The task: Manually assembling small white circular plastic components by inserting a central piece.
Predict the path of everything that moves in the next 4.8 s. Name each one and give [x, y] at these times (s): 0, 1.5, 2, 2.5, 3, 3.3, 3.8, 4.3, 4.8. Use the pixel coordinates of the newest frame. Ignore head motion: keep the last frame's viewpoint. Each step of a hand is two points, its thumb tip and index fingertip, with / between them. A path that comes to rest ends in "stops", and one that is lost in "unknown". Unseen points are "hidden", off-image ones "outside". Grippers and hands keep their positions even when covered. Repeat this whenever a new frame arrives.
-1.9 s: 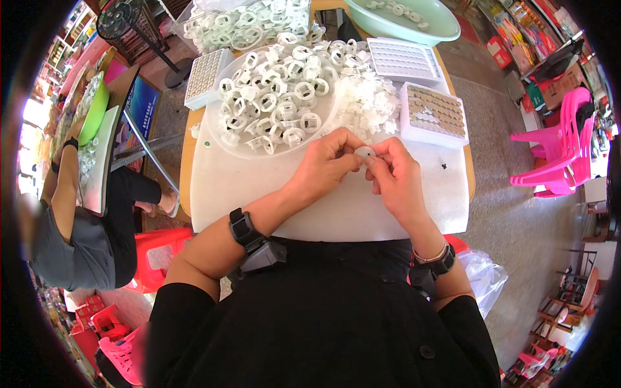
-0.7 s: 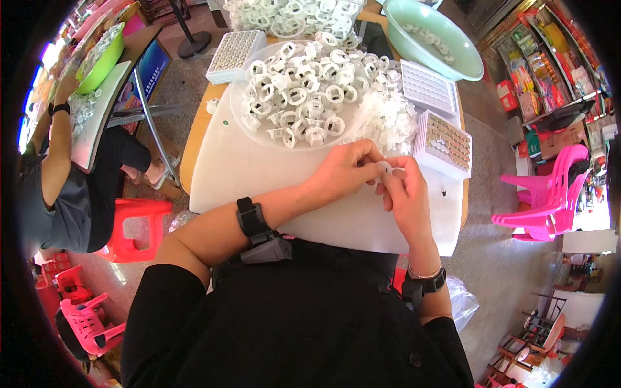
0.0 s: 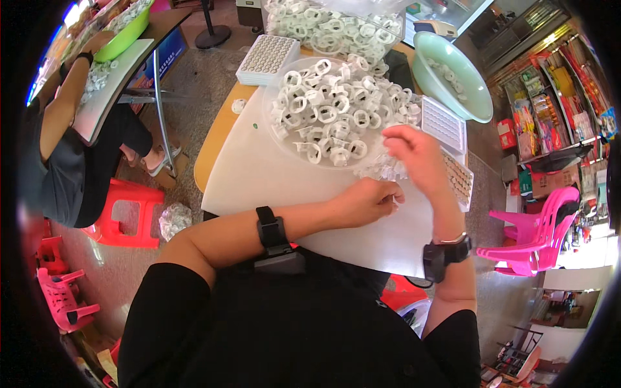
white round plastic ring component: hidden [397, 196] [399, 193] [398, 210] [397, 198] [399, 198] [399, 200] [399, 205] [398, 208]
left hand: [392, 208]/[398, 200] [392, 185]/[402, 189] [394, 184]/[403, 188] [395, 202]/[401, 204] [393, 189]/[401, 194] [393, 188]/[401, 192] [394, 191]/[402, 194] [395, 195]/[401, 198] [395, 197]/[401, 202]
right hand: [393, 140]/[388, 131] [452, 181]/[451, 180] [406, 199]/[408, 196] [401, 209]/[407, 201] [403, 204]/[409, 195] [407, 205]/[409, 200] stops

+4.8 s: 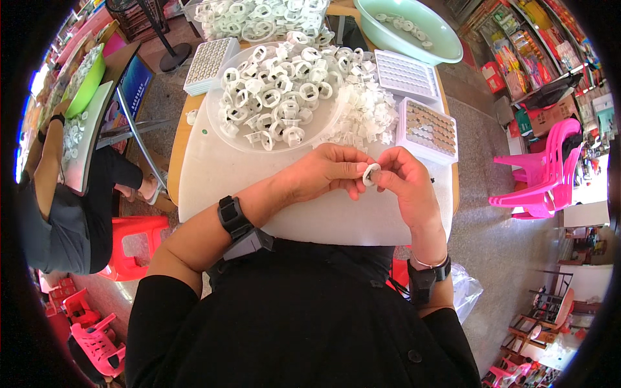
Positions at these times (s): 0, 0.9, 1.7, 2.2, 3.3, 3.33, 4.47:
white round plastic ring component: [371, 175] [365, 169] [368, 161] [368, 162] [367, 176] [367, 177] [367, 168]
left hand: [364, 163]/[374, 167] [356, 159]/[370, 161] [358, 153]/[370, 154] [360, 156]/[371, 157] [363, 168]/[374, 163] [363, 169]/[374, 163] [364, 157]/[375, 153]
right hand: [375, 171]/[377, 165] [440, 144]/[441, 139] [382, 162]/[384, 160] [380, 168]/[382, 165] [376, 178]/[373, 166] [376, 180]/[372, 168] [375, 169]/[372, 157]

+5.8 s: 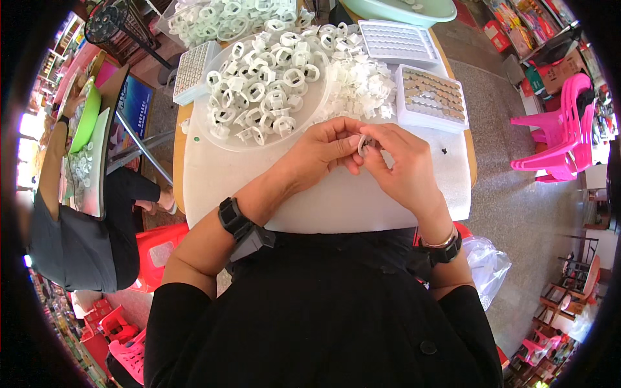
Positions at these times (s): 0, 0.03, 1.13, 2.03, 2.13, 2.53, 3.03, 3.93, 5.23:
white round plastic ring component: [365, 145] [365, 145] [364, 135] [364, 141] [363, 140] [366, 137] [372, 160] [366, 151] [366, 148]
small translucent white plastic cover: hidden hidden hidden hidden hidden hidden hidden [394, 134] [387, 158]
left hand: [358, 137]/[370, 133] [358, 137]/[370, 133] [354, 131]/[365, 127] [356, 130]/[369, 130] [353, 126]/[367, 130] [352, 124]/[368, 135] [360, 151]/[371, 150] [354, 146]/[369, 143] [355, 142]/[368, 141]
right hand: [373, 148]/[368, 133] [373, 148]/[368, 134] [372, 142]/[378, 128] [362, 152]/[370, 142] [361, 152]/[370, 140] [375, 135]/[371, 130] [388, 131]/[389, 116] [403, 144]/[402, 134] [398, 157]/[390, 151]

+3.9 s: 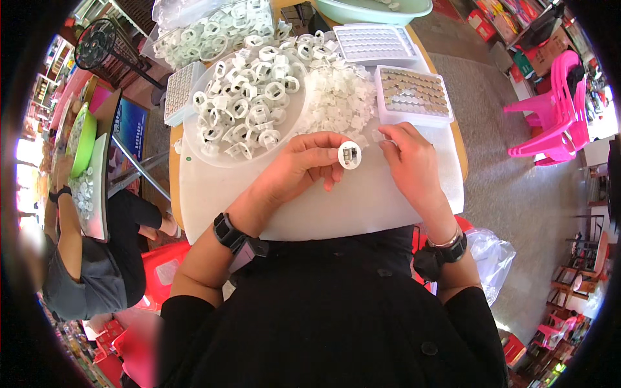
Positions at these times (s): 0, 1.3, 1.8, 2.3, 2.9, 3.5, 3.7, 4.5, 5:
small translucent white plastic cover: [378, 136] [374, 161] [381, 155] [359, 153] [358, 151] [359, 151] [359, 151] [355, 143] [366, 144]
left hand: [337, 152]/[353, 148] [338, 147]/[352, 146] [339, 149]/[353, 146] [345, 151]/[358, 145] stops
right hand: [389, 145]/[386, 135] [385, 158]/[376, 153] [391, 161]/[390, 158] [376, 156]/[372, 149] [373, 152]/[372, 146] [373, 154]/[371, 148] [373, 155]/[370, 148] [366, 152]/[364, 135] [381, 148]/[376, 139]

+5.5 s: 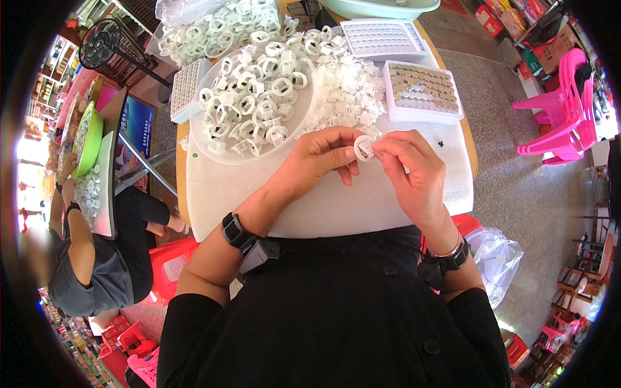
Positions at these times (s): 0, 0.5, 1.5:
left hand: [354, 150]/[363, 141] [358, 152]/[365, 139] [349, 148]/[348, 139]
right hand: [384, 155]/[379, 145] [375, 157]/[375, 141] [362, 147]/[364, 144]

